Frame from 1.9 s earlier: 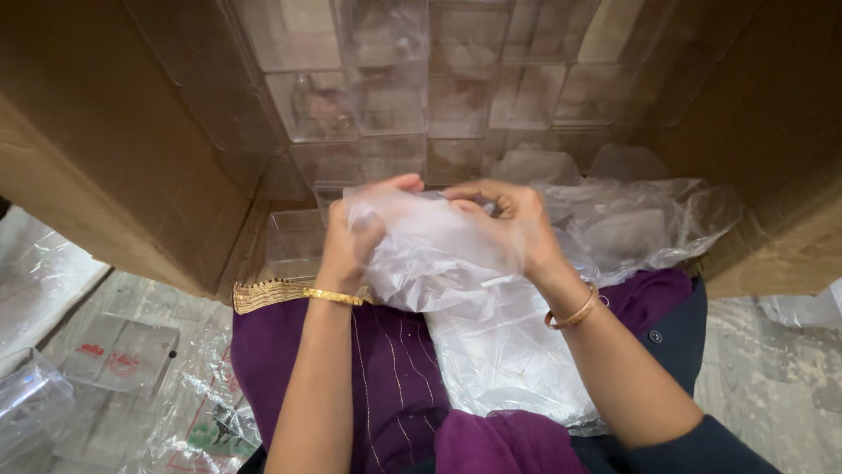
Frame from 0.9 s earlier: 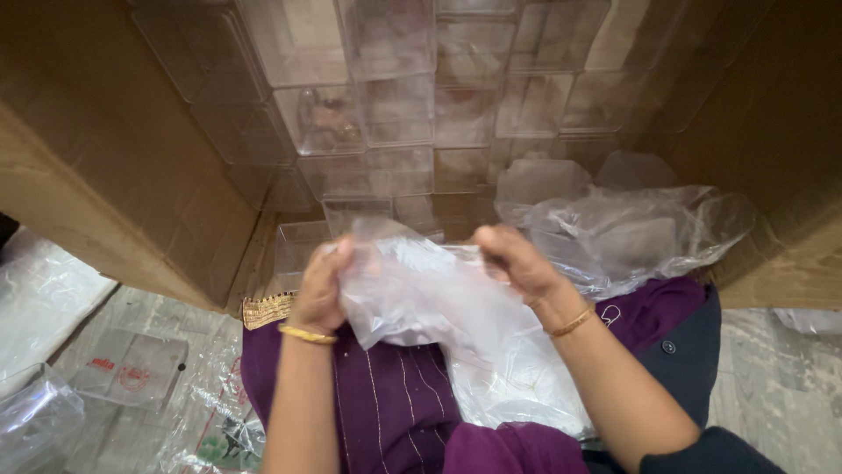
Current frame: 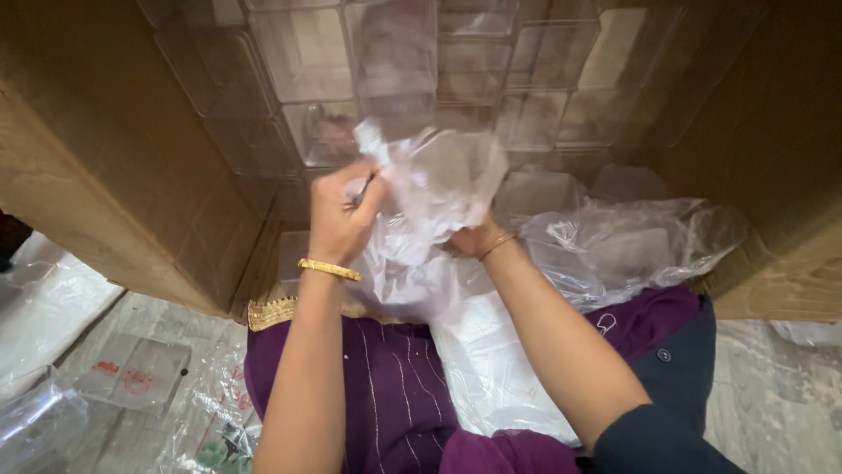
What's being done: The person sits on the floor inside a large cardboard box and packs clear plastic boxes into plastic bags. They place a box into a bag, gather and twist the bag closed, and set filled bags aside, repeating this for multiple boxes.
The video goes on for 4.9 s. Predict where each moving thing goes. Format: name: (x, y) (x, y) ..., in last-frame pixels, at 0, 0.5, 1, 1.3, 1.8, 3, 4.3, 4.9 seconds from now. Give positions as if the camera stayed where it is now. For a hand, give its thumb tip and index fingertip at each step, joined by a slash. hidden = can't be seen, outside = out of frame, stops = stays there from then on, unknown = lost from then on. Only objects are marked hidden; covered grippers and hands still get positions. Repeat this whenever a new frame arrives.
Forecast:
clear plastic bag: (421, 211) (434, 357) (600, 236) (596, 230) stops
clear plastic box: (454, 174) (447, 346) (598, 239) (577, 247) stops
clear plastic bag: hidden hidden (339, 285) (348, 288) (345, 284) (385, 281) (397, 276) (391, 282)
left hand: (376, 176)/(378, 178) (445, 191)/(434, 199) (293, 235)/(271, 262) (315, 262)/(288, 264) (291, 254)/(285, 254) (365, 236)/(347, 221) (368, 197)/(368, 188) (339, 200)/(346, 219)
right hand: (455, 167)/(422, 162) (436, 247)/(416, 263) (627, 176)/(636, 163) (484, 195)/(498, 153) (418, 247)/(438, 221) (419, 136)/(424, 105) (418, 197)/(411, 194) (472, 199)/(459, 225)

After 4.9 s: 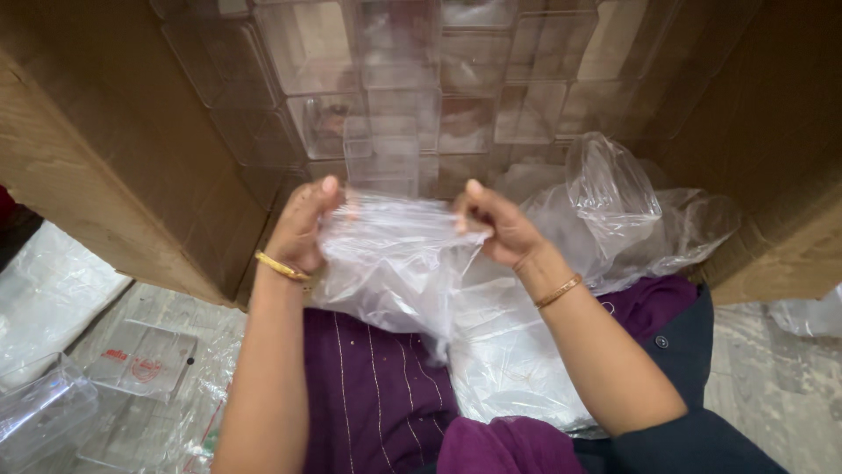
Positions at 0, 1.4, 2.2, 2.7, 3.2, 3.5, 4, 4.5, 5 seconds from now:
clear plastic bag: (392, 263) (410, 274) (629, 165) (590, 229) stops
clear plastic box: (382, 171) (425, 259) (625, 147) (578, 233) stops
clear plastic bag: hidden hidden (452, 321) (457, 302) (446, 282) (430, 284) (397, 258) (400, 242) (415, 295)
clear plastic box: hidden hidden (376, 205) (376, 205) (376, 205) (376, 205) (376, 205) (392, 208) (432, 304)
left hand: (342, 186)/(348, 205) (365, 150)/(366, 155) (414, 198)/(436, 201) (409, 203)/(435, 200) (407, 224)/(414, 223) (398, 234)/(397, 255) (350, 203)/(340, 212) (354, 171)/(358, 172) (406, 163)/(401, 174)
right hand: (471, 184)/(459, 210) (452, 176)/(401, 191) (672, 165)/(665, 152) (456, 236)/(453, 215) (464, 216)/(456, 207) (467, 219)/(459, 211) (431, 191)/(428, 180) (421, 183)/(417, 177) (442, 223)/(407, 236)

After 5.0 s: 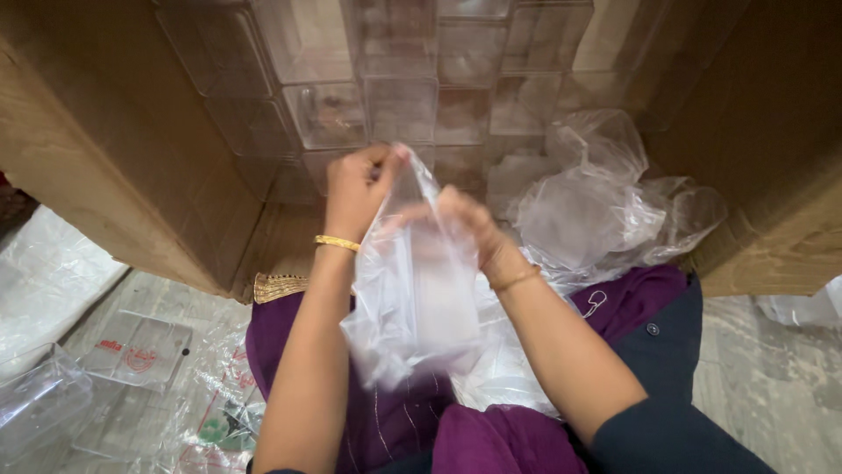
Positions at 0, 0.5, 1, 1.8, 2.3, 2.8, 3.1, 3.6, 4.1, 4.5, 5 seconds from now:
clear plastic bag: (410, 283) (632, 118) (627, 152) (627, 152) (627, 152) (627, 152) (627, 152) (627, 152) (627, 152) hidden hidden
clear plastic box: (428, 290) (640, 99) (643, 149) (643, 149) (643, 149) (643, 149) (643, 149) (643, 149) (643, 149) hidden hidden
clear plastic bag: hidden (463, 261) (481, 271) (459, 249) (441, 288) (405, 282) (383, 270) (415, 241) (442, 299) (632, 133) (663, 134)
clear plastic box: hidden hidden (370, 240) (370, 240) (370, 240) (370, 240) (369, 239) (417, 214) (469, 297) (638, 122) (674, 123)
clear plastic bag: hidden hidden hidden hidden hidden hidden hidden hidden hidden (420, 266) (447, 267)
left hand: (403, 151)/(397, 162) (440, 172)/(449, 166) (450, 177)/(472, 175) (435, 189)/(441, 169) (408, 249)/(414, 262) (359, 252)/(349, 263) (337, 227)/(334, 241) (370, 181)/(381, 184) (420, 192)/(421, 194) (408, 225)/(416, 217) (432, 235)/(445, 229)
right hand: (438, 211)/(403, 224) (683, 156)/(664, 150) (502, 193)/(532, 134) (468, 206)/(472, 211) (465, 247)/(459, 255) (428, 240)/(423, 240) (392, 218)/(384, 210) (423, 176)/(404, 167) (469, 202)/(430, 214) (717, 134)/(692, 137) (565, 172)/(607, 131)

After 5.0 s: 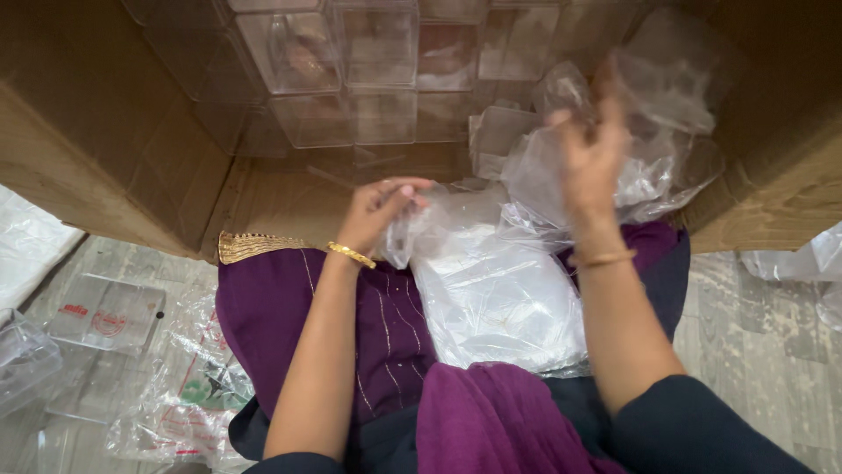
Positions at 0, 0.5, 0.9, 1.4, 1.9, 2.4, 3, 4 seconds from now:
clear plastic bag: (428, 224) (431, 221) (369, 209) (395, 162) (412, 38) (428, 6) (503, 203) (520, 302)
clear plastic box: hidden hidden outside outside outside outside (524, 143) (563, 348)
left hand: (411, 190)/(425, 183) (401, 163)/(417, 175) (317, 105)/(335, 138) (337, 85)/(333, 113) outside outside (453, 103)/(438, 113) (538, 129)/(529, 138)
right hand: (557, 115)/(606, 68) (454, 174)/(446, 173) (453, 155)/(440, 162) (482, 87)/(478, 108) outside outside (562, 116)/(500, 105) (556, 238)/(507, 264)

